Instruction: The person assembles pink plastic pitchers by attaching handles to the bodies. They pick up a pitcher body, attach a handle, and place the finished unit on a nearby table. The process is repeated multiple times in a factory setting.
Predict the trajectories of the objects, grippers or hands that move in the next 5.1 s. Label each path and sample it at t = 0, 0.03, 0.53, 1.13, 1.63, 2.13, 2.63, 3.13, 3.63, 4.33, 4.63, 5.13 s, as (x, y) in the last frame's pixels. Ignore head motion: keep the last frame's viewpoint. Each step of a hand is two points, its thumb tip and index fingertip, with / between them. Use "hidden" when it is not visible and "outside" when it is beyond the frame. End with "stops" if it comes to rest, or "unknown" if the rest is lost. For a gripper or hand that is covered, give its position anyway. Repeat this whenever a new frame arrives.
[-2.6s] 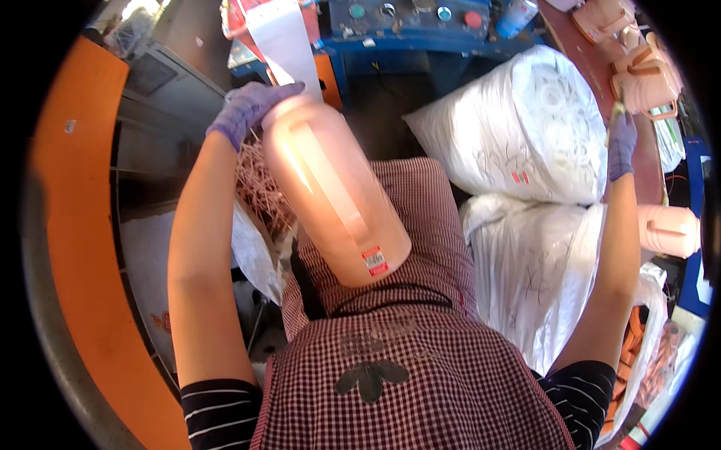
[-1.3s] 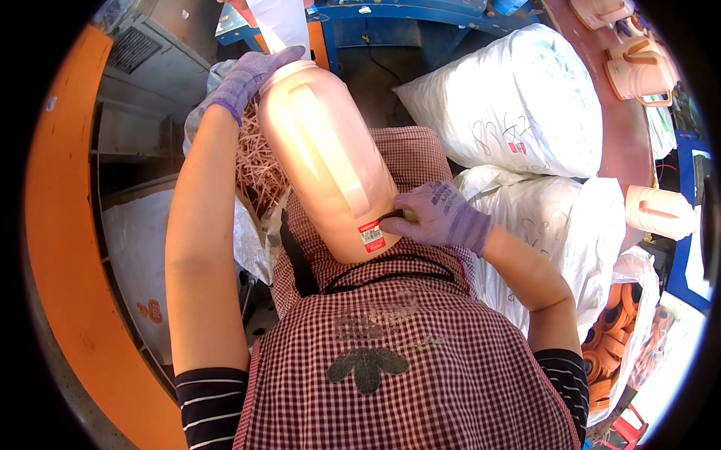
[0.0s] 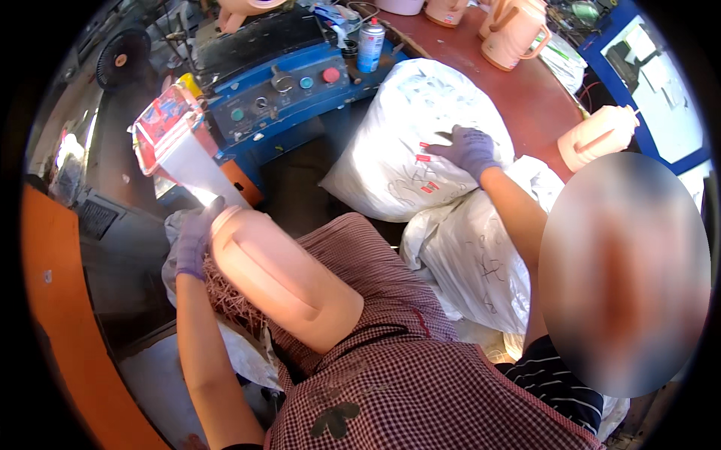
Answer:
pink plastic pitcher body: (287, 278) (288, 279) (288, 232) (626, 166) (589, 152) stops
pink plastic pitcher body: hidden hidden hidden hidden hidden (214, 403) (216, 398) (192, 398) (189, 289) (175, 276) (173, 275) (283, 283)
yellow-handled knife: (447, 137) (445, 134) (302, 258) (596, 173) (572, 165) (473, 98) (434, 100) (398, 167) (348, 265) (381, 268) (394, 275) (465, 155)
left hand: (222, 198)/(218, 210) (223, 198)/(218, 211) (221, 135)/(224, 139) (236, 246)/(236, 247) (205, 289)/(209, 290) (242, 384)/(238, 389) (239, 396)/(229, 400) (201, 415)/(200, 422) (179, 325)/(178, 313) (197, 299)/(200, 279) (198, 292)/(203, 270) (228, 298)/(218, 279)
right hand: (429, 148)/(454, 137) (430, 147)/(454, 132) (291, 268)/(308, 242) (592, 165)/(609, 169) (568, 151)/(576, 160) (466, 104)/(468, 92) (431, 106)/(425, 96) (392, 172)/(380, 153) (333, 278)/(328, 267) (364, 270)/(359, 267) (369, 275)/(364, 265) (446, 151)/(448, 149)

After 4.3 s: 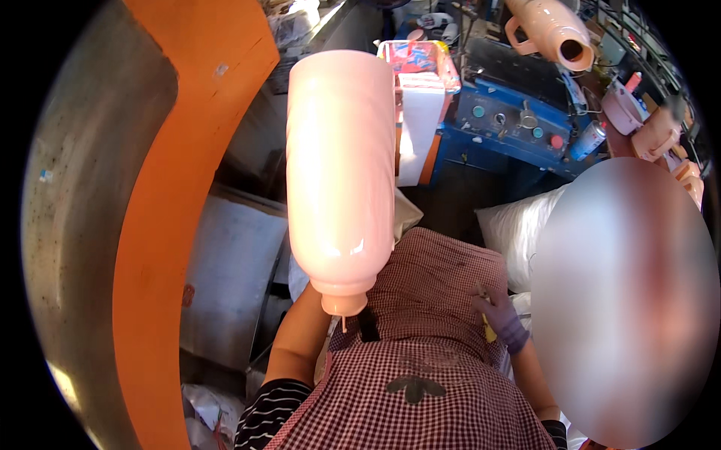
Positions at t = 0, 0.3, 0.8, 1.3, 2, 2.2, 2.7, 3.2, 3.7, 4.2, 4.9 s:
pink plastic pitcher body: (341, 180) (347, 178) (421, 260) (414, 258) (427, 258) (428, 258) (429, 258) (429, 257) (427, 255) (424, 256) (416, 256)
yellow-handled knife: (487, 309) (493, 321) (602, 275) (593, 256) (485, 273) (479, 273) (490, 265) (476, 268) (470, 275) (477, 270) (513, 293)
red and white barcode sticker: (579, 253) (579, 253) (579, 253) (574, 257) (460, 294) (453, 295) (462, 286) (456, 294) (454, 295) (452, 293) (437, 293)
thin pink plastic sprue: (344, 324) (336, 324) hidden hidden (392, 172) (391, 172) (391, 173) (390, 172) (391, 171) (382, 173) hidden
left hand: (343, 211)/(356, 200) (354, 208)/(368, 197) (370, 233)/(378, 213) (390, 204)/(399, 200) (415, 202)/(431, 202) (416, 203)/(433, 203) (416, 203)/(432, 202) (413, 204)/(431, 201) (416, 205)/(431, 204) (407, 207)/(420, 207) (384, 215)/(389, 213)
right hand: (476, 301)/(471, 296) (477, 307)/(477, 297) (589, 262)/(590, 262) (582, 254)/(583, 252) (466, 283)/(468, 282) (461, 287)/(460, 286) (472, 279)/(471, 278) (459, 284)/(464, 283) (454, 286)/(459, 277) (451, 281)/(472, 264) (500, 283)/(501, 287)

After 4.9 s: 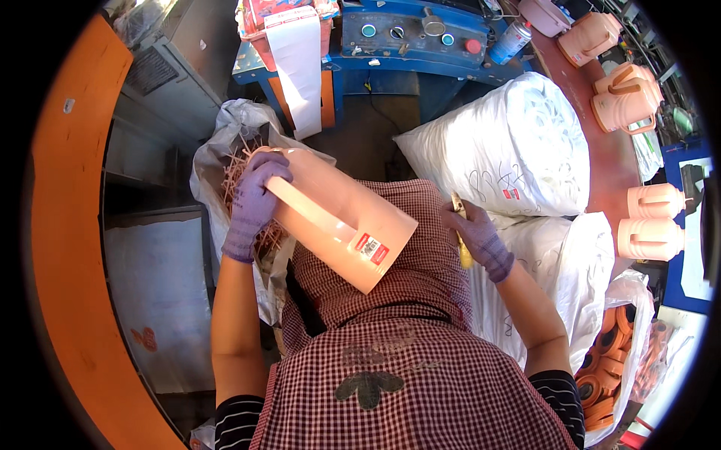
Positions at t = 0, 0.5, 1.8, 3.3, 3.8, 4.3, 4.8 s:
pink plastic pitcher body: (332, 217) (324, 221) (324, 211) (326, 191) (321, 207) (321, 210) (278, 210)
yellow-handled knife: (461, 225) (397, 214) (390, 163) hidden (539, 154) stops
red and white barcode sticker: (372, 249) (370, 251) (395, 222) (343, 293) (335, 310) (335, 310) hidden
thin pink plastic sprue: hidden hidden (217, 185) hidden hidden hidden (300, 110)
left hand: (282, 182)/(286, 177) (276, 192)/(282, 186) (293, 201)/(298, 190) (317, 78)/(281, 76) (318, 92)/(287, 91) (318, 91)/(287, 86) (283, 199)/(312, 42)
right hand: (442, 214)/(444, 218) (376, 228)/(388, 213) (387, 170)/(398, 157) (465, 145)/(448, 123) (361, 301)/(357, 289) (376, 311)/(376, 295) (379, 222)/(351, 168)

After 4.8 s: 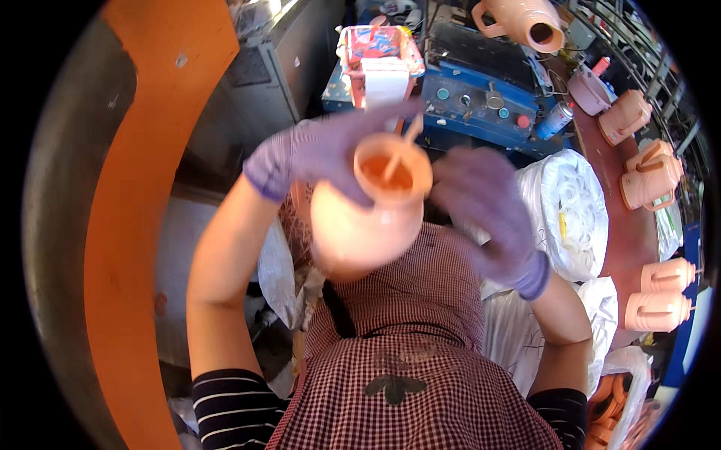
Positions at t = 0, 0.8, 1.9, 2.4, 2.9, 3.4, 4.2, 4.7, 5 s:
pink plastic pitcher body: (367, 214) (373, 235) (463, 209) (446, 214) (456, 204) (409, 191) outside (525, 5) outside
pink plastic pitcher body: (523, 19) (523, 19) (523, 19) (523, 19) (523, 19) (520, 2) (533, 276) (538, 279) (544, 281)
left hand: (374, 207)/(418, 102) (348, 308)/(388, 181) (473, 245)/(459, 166) (480, 257)/(484, 194) (477, 238)/(472, 182) (398, 213)/(374, 149) (517, 29)/outside (529, 51)/(544, 27) (528, 40)/(550, 33)
right hand: (443, 235)/(437, 193) (371, 291)/(348, 269) (538, 210)/(539, 190) (465, 257)/(455, 244) (482, 226)/(475, 215) (514, 36)/(539, 13) (542, 281)/(554, 242) (550, 284)/(567, 250) (559, 288)/(578, 254)

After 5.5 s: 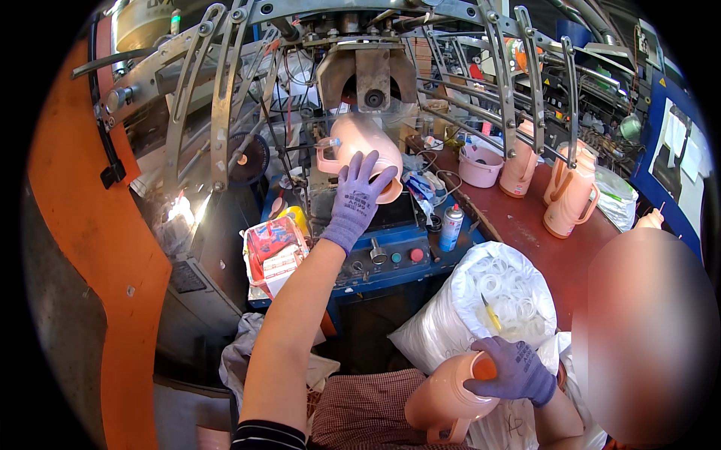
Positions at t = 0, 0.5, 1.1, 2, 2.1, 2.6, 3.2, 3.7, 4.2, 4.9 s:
pink plastic pitcher body: (365, 152) (370, 168) stops
pink plastic pitcher body: (453, 394) (467, 384) (479, 405) (342, 370) (332, 370) (325, 374) (356, 376) (421, 409) (425, 403) (422, 403)
round orange pitcher base: hidden hidden hidden (433, 435) (425, 435) (431, 378) (431, 345) hidden hidden hidden
left hand: (376, 191)/(392, 171) (371, 189)/(385, 171) (423, 380)/(449, 330) (260, 374)/(262, 365) (251, 381)/(257, 374) (253, 403)/(272, 391) (270, 403)/(280, 391) (284, 409)/(264, 357) (349, 375)/(340, 326) (392, 424)/(381, 366)
right hand: (464, 388)/(476, 350) (466, 384)/(478, 350) (622, 350)/(625, 344) (424, 419)/(412, 411) (414, 422)/(404, 415) (447, 373)/(443, 367) (442, 370)/(442, 338) (456, 362)/(443, 359) (555, 371)/(561, 365) (467, 419)/(464, 404)

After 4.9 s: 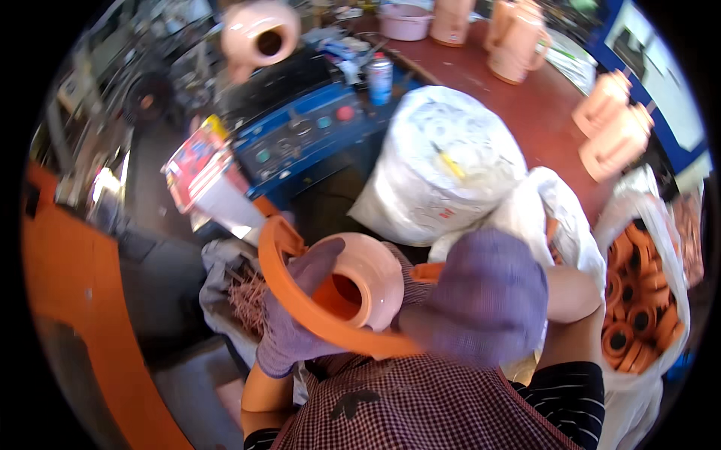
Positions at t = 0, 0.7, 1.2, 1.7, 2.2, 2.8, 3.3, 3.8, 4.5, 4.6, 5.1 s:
pink plastic pitcher body: (351, 283) (300, 319) (308, 320) (329, 322) (308, 253) (547, 60) (529, 62) (511, 33) (511, 33) (511, 33) hidden
round orange pitcher base: hidden hidden hidden hidden hidden (502, 107) (500, 80) (499, 61) hidden hidden hidden
orange U-shaped handle: (321, 324) (287, 165) (266, 215) (325, 190) (194, 167) (510, 44) hidden hidden hidden hidden hidden
left hand: (357, 316)/(314, 244) (310, 359)/(269, 301) (337, 363)/(300, 298) (323, 264)/(333, 249) (196, 263)/(241, 256) (291, 265)/(294, 265) (312, 306)/(307, 307) (302, 307)/(304, 307) (138, 220)/(129, 215) (133, 207)/(126, 201) (141, 202)/(135, 195)
right hand: (439, 295)/(422, 272) (331, 212)/(340, 236) (313, 246)/(304, 249) (392, 239)/(406, 243) (395, 296)/(384, 270) (546, 95)/(552, 98) (535, 70)/(540, 67) (471, 69)/(470, 65) (157, 185)/(146, 184) (141, 166)/(136, 163) (142, 101)/(132, 87)

